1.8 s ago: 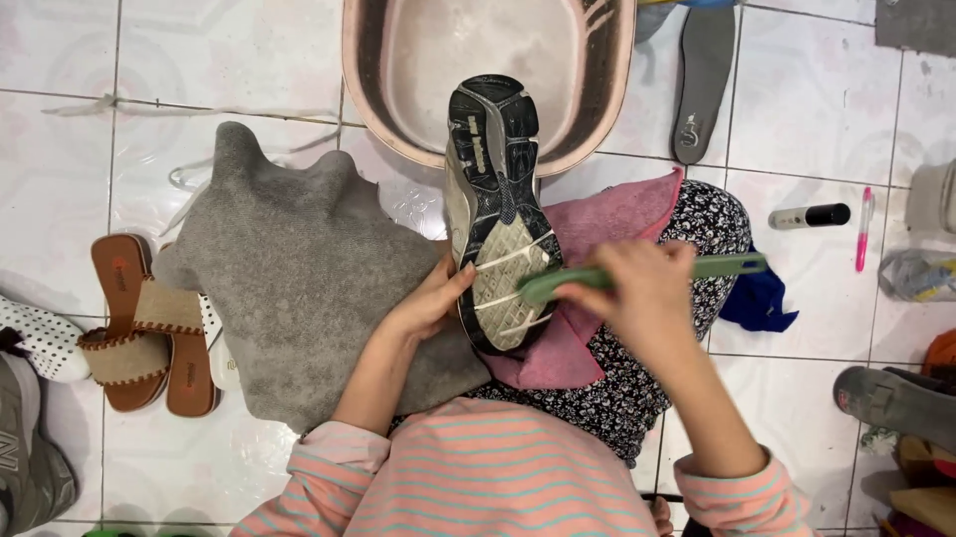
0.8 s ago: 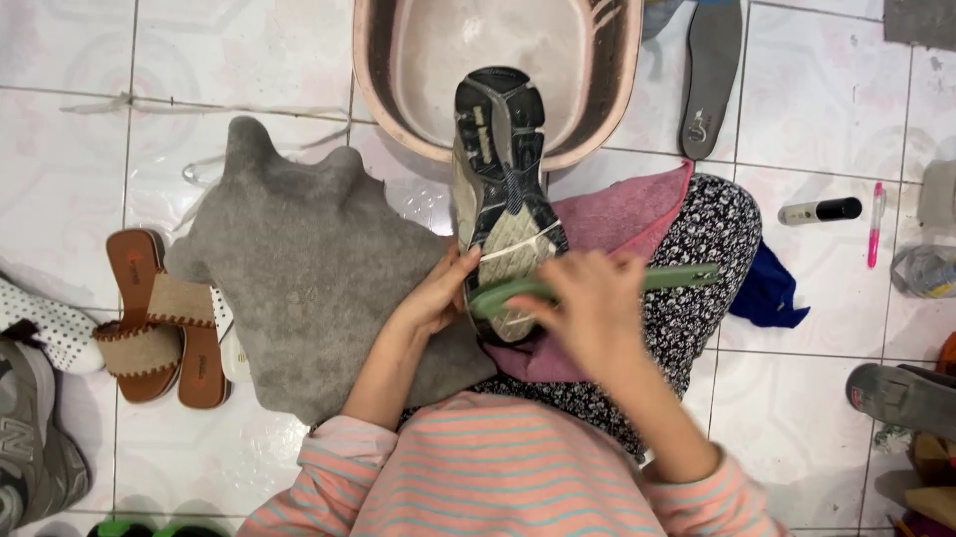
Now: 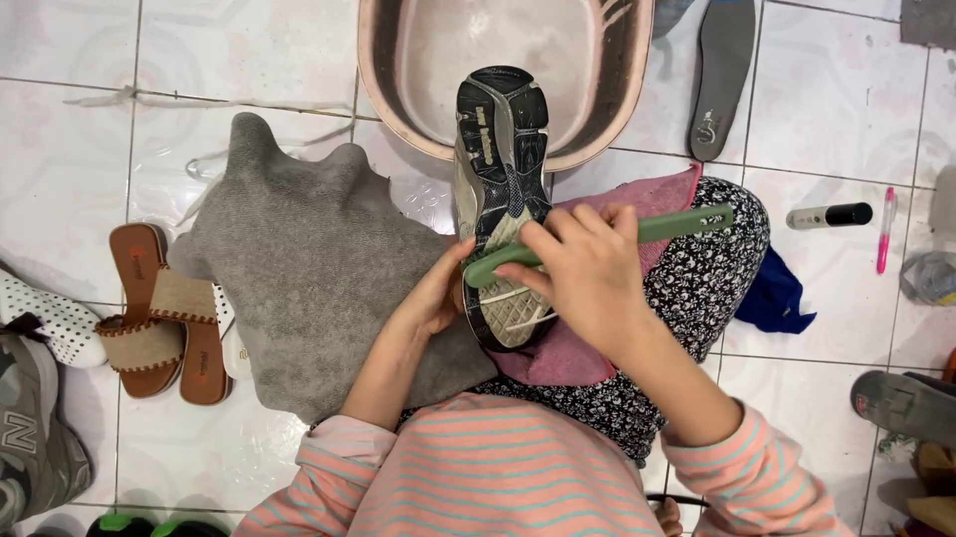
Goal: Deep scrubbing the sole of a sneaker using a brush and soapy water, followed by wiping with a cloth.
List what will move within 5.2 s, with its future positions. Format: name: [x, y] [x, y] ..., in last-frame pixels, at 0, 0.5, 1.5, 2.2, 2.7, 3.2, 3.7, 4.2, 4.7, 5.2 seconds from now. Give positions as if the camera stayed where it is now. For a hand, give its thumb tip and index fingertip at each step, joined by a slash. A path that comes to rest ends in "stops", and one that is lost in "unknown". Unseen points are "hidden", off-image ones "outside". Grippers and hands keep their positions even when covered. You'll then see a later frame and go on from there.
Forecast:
grey sneaker with black and beige sole: [505, 201] [502, 206] [501, 204] [496, 200] [488, 191] [465, 163] [471, 167] [470, 169] [463, 170] [452, 196]
green scrub brush: [595, 240] [667, 252] [601, 314] [605, 293] [616, 344] [724, 329] [687, 286] [708, 278] [780, 270] [709, 238]
left hand: [467, 231]/[486, 251] [499, 249]/[461, 224] [486, 249]/[461, 226] [481, 233]/[459, 223] [471, 199]/[469, 217] [421, 170]/[462, 161] [423, 173]/[468, 158] [428, 178]/[465, 166] [412, 179]/[460, 162] [401, 211]/[445, 200]
right hand: [493, 268]/[532, 246] [577, 263]/[622, 243] [521, 327]/[553, 308] [511, 308]/[545, 288] [533, 348]/[569, 331] [663, 322]/[704, 312] [561, 306]/[615, 270] [582, 289]/[638, 259] [689, 269]/[753, 242] [570, 274]/[631, 245]

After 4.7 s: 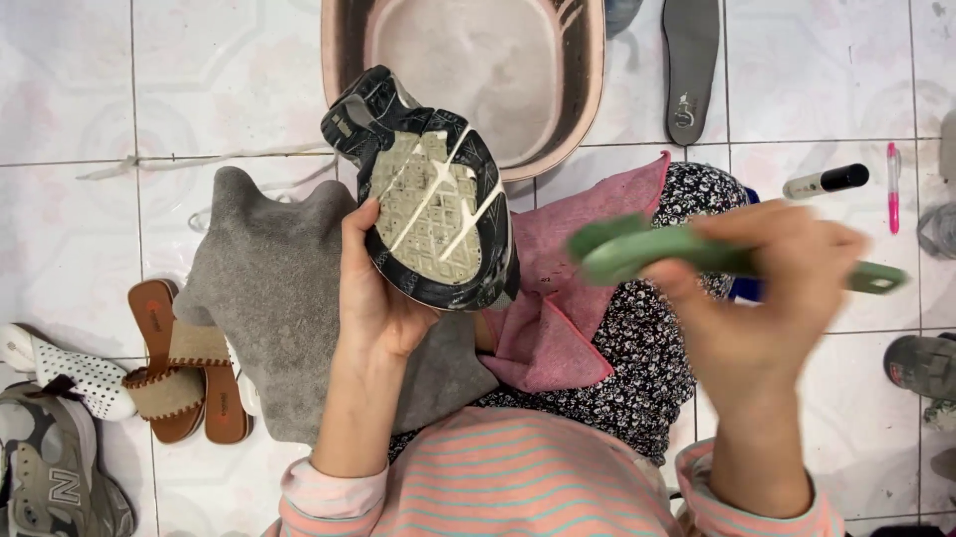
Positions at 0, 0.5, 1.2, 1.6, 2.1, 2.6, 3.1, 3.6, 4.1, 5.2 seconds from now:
grey sneaker with black and beige sole: [424, 191] [421, 216] [430, 250] [420, 232] [433, 208] [437, 203] [428, 190] [435, 195] [444, 199] [474, 198]
green scrub brush: [724, 257] [655, 232] [559, 283] [833, 171] hidden hidden hidden hidden hidden hidden
blue cloth: [747, 283] [747, 283] [747, 283] [747, 283] [768, 255] [633, 228] [482, 197] [473, 222] [494, 307] [457, 241]
left hand: [372, 207]/[423, 183] [370, 237]/[418, 220] [375, 266]/[417, 245] [379, 300]/[417, 283] [438, 268]/[413, 241] [463, 255]/[416, 233] [469, 248]/[415, 239] [451, 257]/[425, 243] [417, 231]/[436, 230] [484, 296]/[457, 270]
right hand: [634, 265]/[699, 231] [525, 282]/[583, 246] [474, 346]/[503, 294] [833, 189]/[842, 194] [738, 276]/[771, 258] unknown

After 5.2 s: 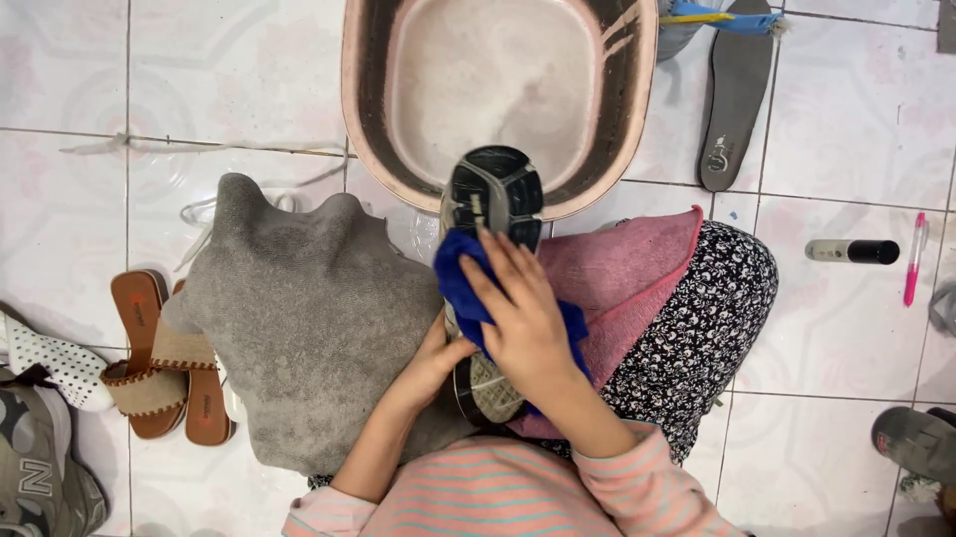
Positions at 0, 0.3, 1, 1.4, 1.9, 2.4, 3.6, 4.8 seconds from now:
grey sneaker with black and beige sole: [493, 224] [486, 333] [485, 236] [480, 322] [473, 304] [479, 297] [478, 285] [490, 282]
blue cloth: [478, 291] [467, 274] [471, 324] [457, 274] [449, 277] [471, 294] [517, 308] [506, 318]
left hand: [494, 337]/[464, 293] [497, 340]/[474, 293] [496, 345]/[482, 297] [503, 343]/[482, 295] [514, 342]/[483, 295] [525, 343]/[480, 293] [511, 351]/[467, 289] [505, 350]/[473, 290]
right hand: [487, 301]/[465, 255] [478, 232]/[453, 196] [478, 295]/[444, 263] [448, 253]/[456, 209] [473, 250]/[455, 214] [488, 248]/[468, 222] [543, 229]/[539, 191] [519, 299]/[516, 279]

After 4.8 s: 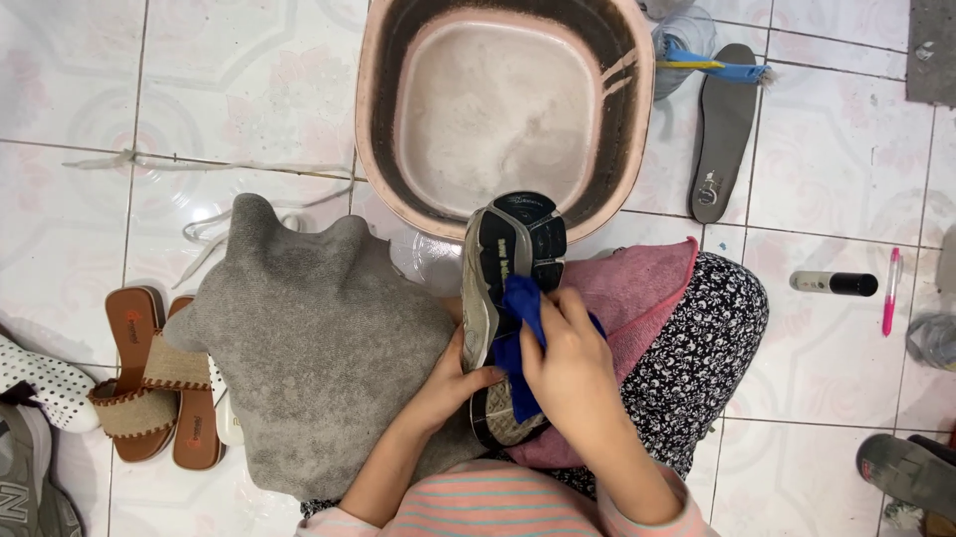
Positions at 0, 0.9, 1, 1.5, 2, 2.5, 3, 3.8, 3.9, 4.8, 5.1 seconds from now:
blue cloth: [526, 336] [548, 289] [526, 306] [564, 277] [545, 280] [543, 267] [557, 299] [561, 303] [553, 304] [567, 299] [561, 292]
right hand: [531, 321]/[528, 302] [571, 231]/[560, 191] [542, 240]/[522, 196] [602, 227]/[590, 166] [556, 299]/[565, 245] [553, 275]/[531, 237] [572, 281]/[552, 252] [556, 243]/[556, 221] [553, 250]/[545, 231] [564, 238]/[553, 227] [562, 233]/[556, 222]

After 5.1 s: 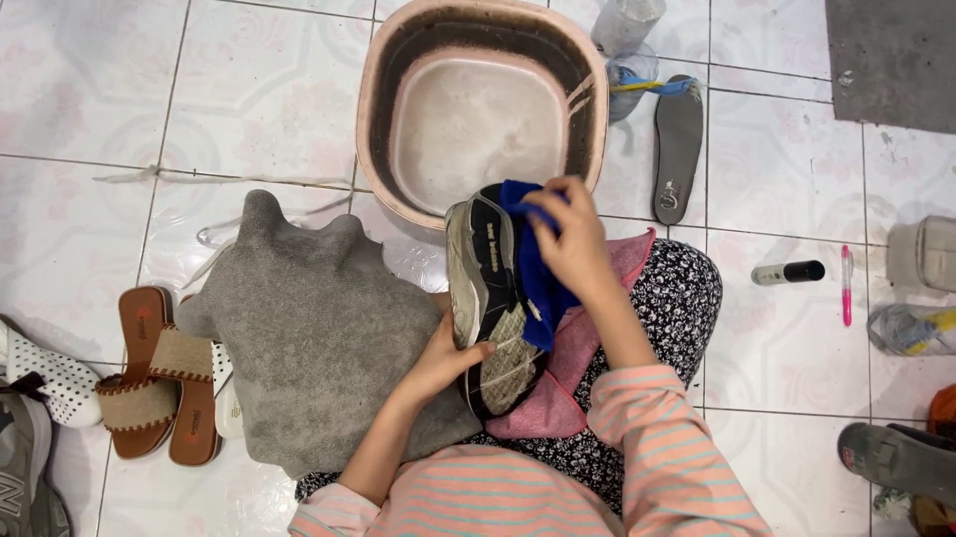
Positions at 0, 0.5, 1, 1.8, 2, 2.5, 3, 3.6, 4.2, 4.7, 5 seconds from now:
blue cloth: [538, 268] [650, 299] [594, 334] [588, 327] [592, 330] [585, 331] [587, 333] [599, 318] [604, 309] [603, 295] [596, 303]
left hand: [512, 346]/[464, 306] [487, 344]/[478, 298] [500, 338]/[465, 298] [504, 340]/[469, 303] [498, 338]/[468, 302] [492, 334]/[465, 300] [491, 336]/[463, 305] [497, 329]/[464, 296] [497, 338]/[465, 301] [499, 344]/[468, 305] [503, 337]/[467, 304]
right hand: [535, 217]/[530, 207] [756, 316]/[773, 305] [578, 258]/[581, 237] [513, 255]/[504, 239] [541, 245]/[541, 230] [533, 252]/[524, 231] [531, 252]/[526, 236] [519, 272]/[520, 265] [531, 264]/[530, 256] [529, 257]/[527, 245] [501, 287]/[494, 275]

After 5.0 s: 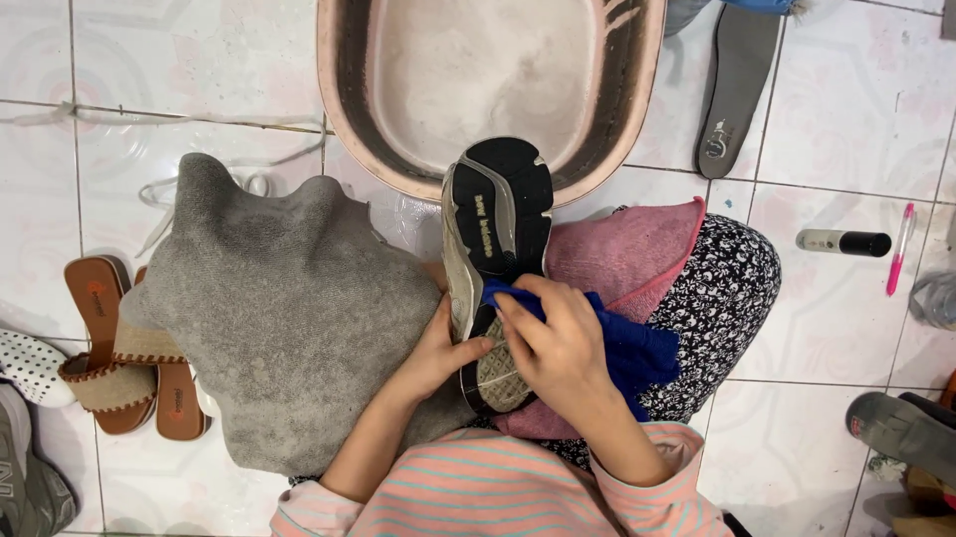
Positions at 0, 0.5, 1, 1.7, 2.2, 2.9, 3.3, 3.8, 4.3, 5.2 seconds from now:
blue cloth: [627, 343] [618, 342] [606, 345] [608, 343] [629, 345] [631, 347] [626, 346] [630, 339] [624, 346] [633, 353]
right hand: [507, 308]/[499, 293] [507, 298]/[500, 285] [499, 301]/[493, 289] [492, 291]/[487, 279] [518, 291]/[511, 277] [526, 283]/[517, 271] [516, 288]/[506, 279] [520, 286]/[512, 277] [510, 296]/[499, 287] [535, 295]/[528, 285]

